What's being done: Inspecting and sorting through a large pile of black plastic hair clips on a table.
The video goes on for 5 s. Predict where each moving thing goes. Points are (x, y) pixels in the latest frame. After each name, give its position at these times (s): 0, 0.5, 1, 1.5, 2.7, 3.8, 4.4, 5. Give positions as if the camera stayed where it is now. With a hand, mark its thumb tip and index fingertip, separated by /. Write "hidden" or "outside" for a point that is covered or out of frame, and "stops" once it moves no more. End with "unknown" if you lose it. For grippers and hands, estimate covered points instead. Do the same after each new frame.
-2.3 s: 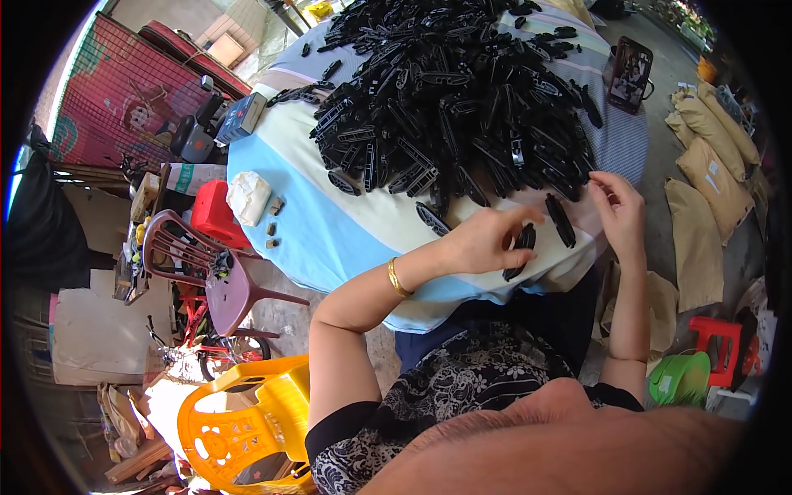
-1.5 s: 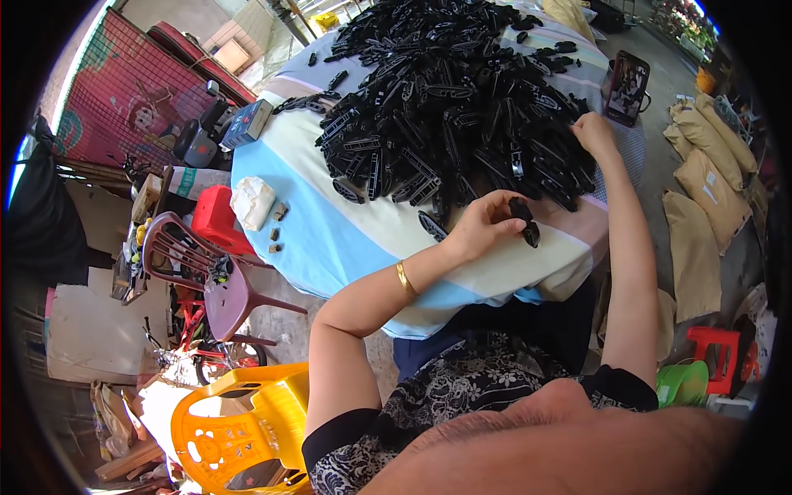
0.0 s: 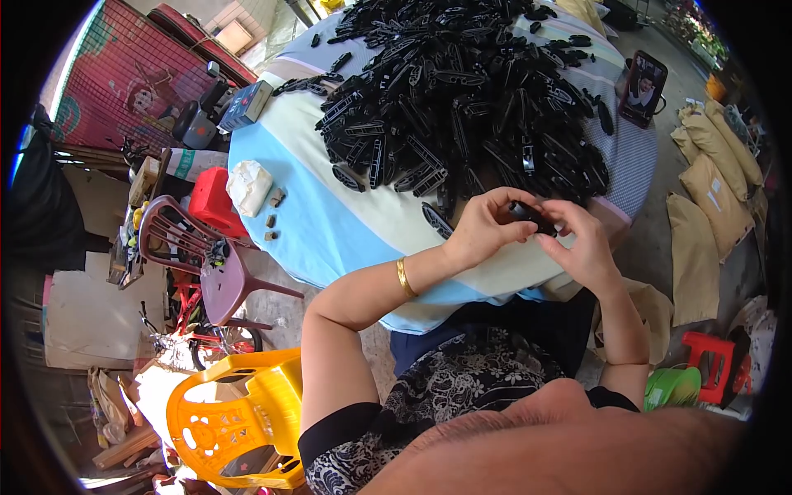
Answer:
black plastic hair clip: (533, 218) (535, 258) hidden hidden hidden hidden hidden hidden
black plastic hair clip: hidden hidden hidden hidden hidden (535, 175) (532, 218) (535, 223)
left hand: (530, 228)/(532, 203) (534, 267)/(547, 231) (543, 290)/(557, 265) (516, 222)/(529, 202) (545, 197)/(550, 188) (523, 180)/(530, 159) (531, 188)/(544, 196) (530, 243)/(538, 211)
right hand: (540, 237)/(545, 212) (590, 182)/(602, 145) (496, 174)/(541, 124) (583, 106)/(583, 98) (578, 153)/(581, 135) (549, 179)/(550, 174) (557, 223)/(550, 220) (546, 231)/(548, 207)

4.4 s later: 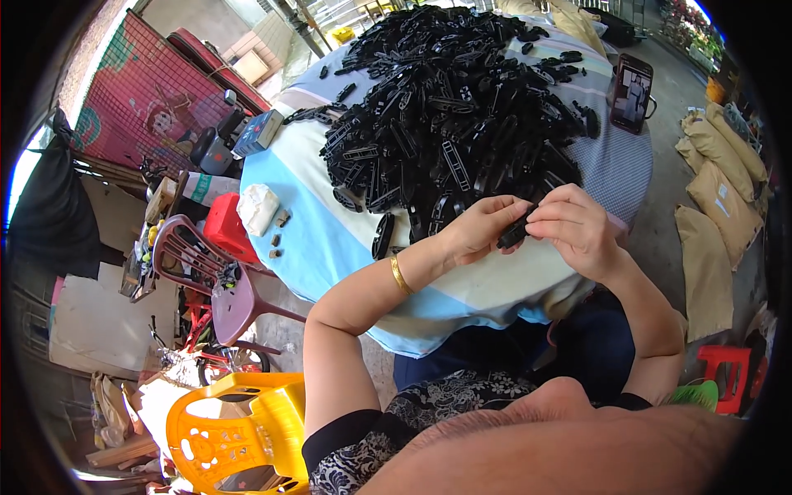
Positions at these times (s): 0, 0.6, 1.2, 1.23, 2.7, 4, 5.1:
black plastic hair clip: (517, 228) (514, 226) (540, 256) (539, 260) (527, 264) stops
black plastic hair clip: hidden hidden hidden hidden (505, 204) (517, 218) (532, 239)
left hand: (518, 201)/(533, 209) (520, 256)/(528, 225) (531, 276)/(552, 248) (532, 276)/(552, 248) (521, 220)/(520, 197) (513, 238)/(516, 211) (492, 232)/(487, 219)
right hand: (543, 232)/(534, 227) (534, 241)/(534, 217) (579, 164)/(575, 150) (580, 165)/(575, 151) (533, 209)/(532, 204) (528, 232)/(524, 209) (564, 156)/(567, 143)

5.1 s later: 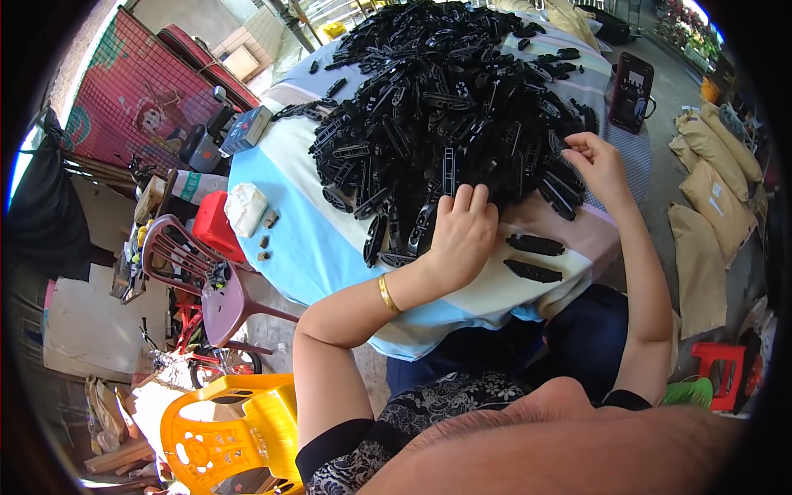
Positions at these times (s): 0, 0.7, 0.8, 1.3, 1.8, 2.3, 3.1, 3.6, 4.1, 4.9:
black plastic hair clip: hidden (516, 190) (512, 190) (503, 193) (512, 201) (532, 257) stops
black plastic hair clip: hidden hidden hidden hidden hidden hidden (510, 195) (507, 196) (502, 195) (503, 210)
left hand: (488, 233)/(484, 220) (499, 197)/(504, 178) (501, 202)/(504, 179) (502, 204)/(502, 182) (510, 211)/(506, 185) (517, 223)/(531, 203) (509, 209)/(512, 190) (509, 208)/(510, 189) (503, 202)/(506, 185) (510, 217)/(513, 199)
right hand: (563, 155)/(566, 141) (529, 191)/(532, 183) (528, 192)/(530, 186) (523, 209)/(518, 197) (533, 188)/(523, 176) (568, 145)/(565, 133) (523, 191)/(516, 179) (524, 203)/(526, 195) (529, 197)/(528, 193) (533, 220)/(526, 209)

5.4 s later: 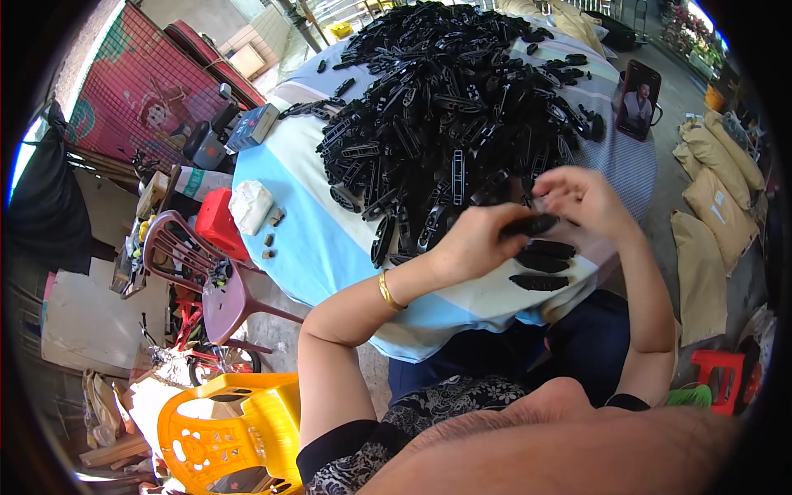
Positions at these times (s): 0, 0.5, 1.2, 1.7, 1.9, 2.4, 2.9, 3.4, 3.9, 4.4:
black plastic hair clip: (530, 225) (532, 273) stops
black plastic hair clip: hidden hidden (511, 192) (509, 194) (507, 194) (513, 203) (545, 250) stops
left hand: (520, 241)/(529, 213) (507, 232)/(487, 217) (505, 203)/(498, 181) (508, 207)/(506, 180) (509, 201)/(504, 174) (511, 214)/(513, 185) (510, 232)/(495, 216) (501, 207)/(503, 198) (488, 180)/(496, 166) (498, 184)/(516, 186)
right hand: (545, 206)/(539, 188) (525, 213)/(533, 204) (534, 202)/(533, 187) (535, 204)/(530, 195) (533, 208)/(528, 198) (525, 216)/(515, 199) (578, 147)/(576, 135) (538, 183)/(540, 176) (527, 198)/(531, 192) (532, 210)/(527, 206)

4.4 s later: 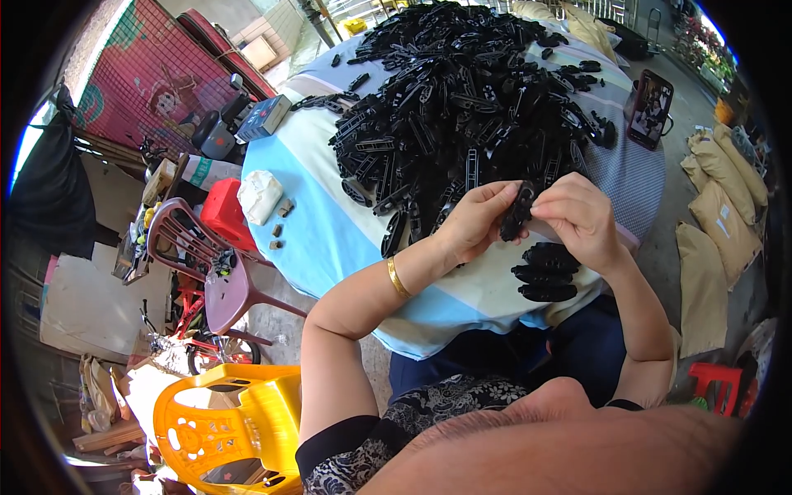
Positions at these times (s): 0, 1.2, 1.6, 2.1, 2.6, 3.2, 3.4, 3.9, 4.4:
black plastic hair clip: (516, 212) (550, 256) (557, 252) (557, 252) (557, 252) (557, 252) (557, 252) hidden hidden
black plastic hair clip: hidden hidden hidden (529, 188) (538, 199) (530, 208) (531, 206) (534, 251) (534, 251)
left hand: (512, 184)/(529, 188) (535, 264)/(551, 231) (516, 225)/(502, 204) (515, 198)/(519, 187) (528, 213)/(534, 190) (528, 217)/(529, 189) (527, 219)/(528, 193) (512, 224)/(498, 205) (505, 230)/(514, 212)
right hand: (544, 212)/(541, 208) (579, 155)/(567, 140) (587, 158)/(581, 150) (574, 163)/(569, 154) (554, 201)/(556, 194) (537, 222)/(537, 197) (538, 221)/(534, 196) (592, 163)/(594, 157) (547, 188)/(551, 178)

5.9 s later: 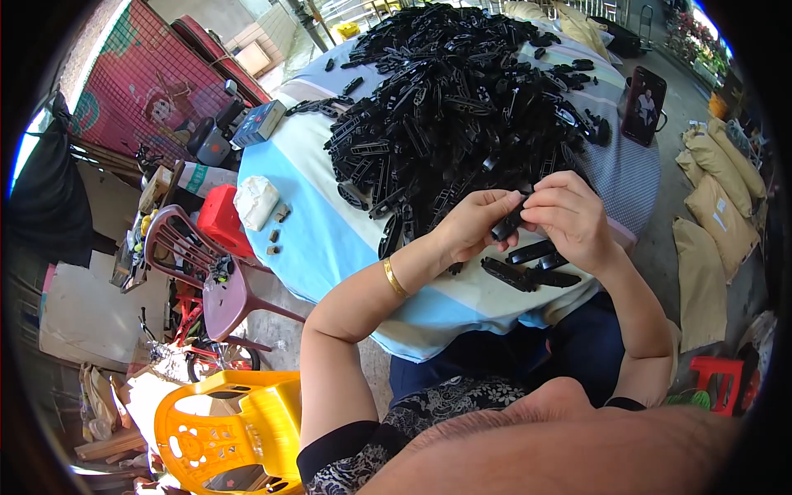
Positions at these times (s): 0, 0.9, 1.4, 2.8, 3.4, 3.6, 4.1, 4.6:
black plastic hair clip: (510, 222) (525, 215) (535, 251) (535, 251) (535, 251) (535, 251) (535, 251) hidden
black plastic hair clip: hidden hidden hidden (524, 217) (519, 195) (517, 196) (523, 204) (534, 238)
left hand: (514, 191)/(525, 212) (519, 233)/(530, 206) (494, 221)/(506, 201) (525, 224)/(529, 198) (515, 204)/(514, 182) (512, 205)/(512, 185) (521, 216)/(522, 190) (535, 255)/(538, 229)
right hand: (537, 216)/(531, 209) (536, 219)/(528, 195) (576, 158)/(572, 140) (601, 167)/(597, 157) (542, 197)/(541, 192) (541, 202)/(539, 198) (530, 223)/(525, 201) (599, 139)/(592, 129)

